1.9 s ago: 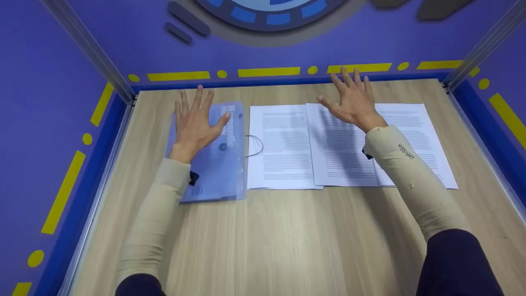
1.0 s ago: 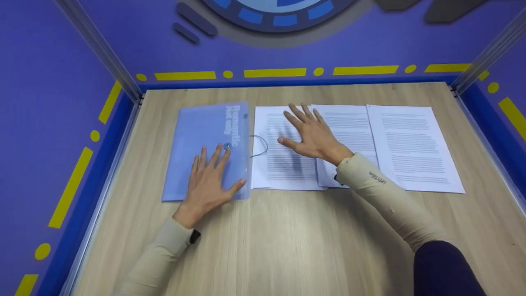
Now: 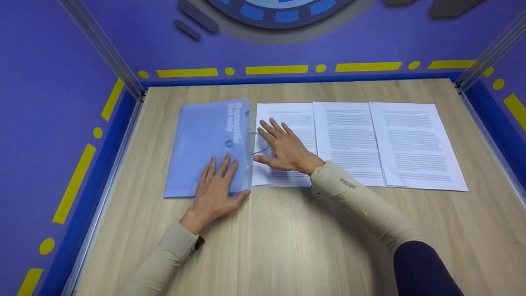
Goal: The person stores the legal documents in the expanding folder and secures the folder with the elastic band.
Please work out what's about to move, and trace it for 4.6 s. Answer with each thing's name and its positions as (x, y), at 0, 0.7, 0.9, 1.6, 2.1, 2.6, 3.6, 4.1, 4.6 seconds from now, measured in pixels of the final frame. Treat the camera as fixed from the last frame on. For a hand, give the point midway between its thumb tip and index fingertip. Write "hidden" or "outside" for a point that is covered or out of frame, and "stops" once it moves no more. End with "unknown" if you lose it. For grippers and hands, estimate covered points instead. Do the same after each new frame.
left hand: (246, 178) (247, 178) (247, 177) (245, 170) (241, 168) (237, 166) (221, 164) (213, 161) (205, 161)

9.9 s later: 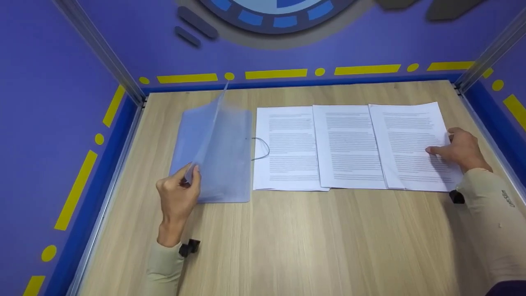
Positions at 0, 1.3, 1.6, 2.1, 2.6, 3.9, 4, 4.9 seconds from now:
stapled white printed document: (415, 146) (414, 146) (412, 144) (407, 137) (399, 132) (356, 122) (352, 121) (306, 126)
right hand: (442, 145) (453, 149) (450, 148) (444, 144) (435, 140) unknown

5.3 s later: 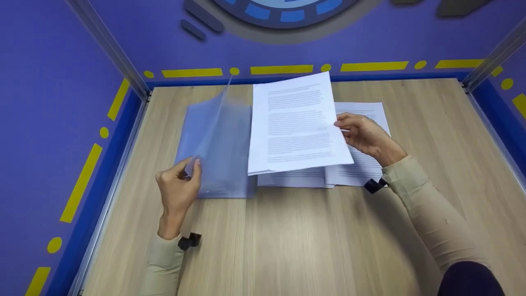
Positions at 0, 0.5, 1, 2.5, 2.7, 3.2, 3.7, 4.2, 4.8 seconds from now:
stapled white printed document: (296, 126) (274, 126) (257, 128) (235, 133) (233, 134) (232, 134) (227, 135) (224, 136) (221, 136)
right hand: (335, 125) (316, 123) (298, 123) (266, 128) (262, 130) (262, 129) (254, 130) (246, 130) (238, 132)

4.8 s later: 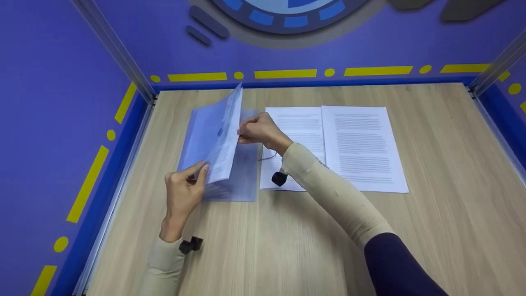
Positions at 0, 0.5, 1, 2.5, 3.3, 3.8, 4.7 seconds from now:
right hand: (240, 135) (237, 133) (233, 137) (251, 129) (307, 118) (339, 118) (381, 131)

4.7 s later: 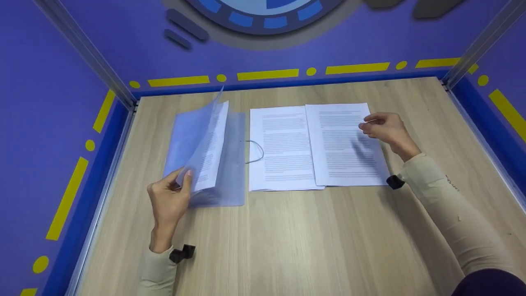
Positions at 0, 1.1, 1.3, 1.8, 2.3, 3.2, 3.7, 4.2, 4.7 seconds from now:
right hand: (364, 126) (377, 141) (374, 142) (374, 143) (374, 143) (379, 140) (380, 141) (378, 140) (374, 140)

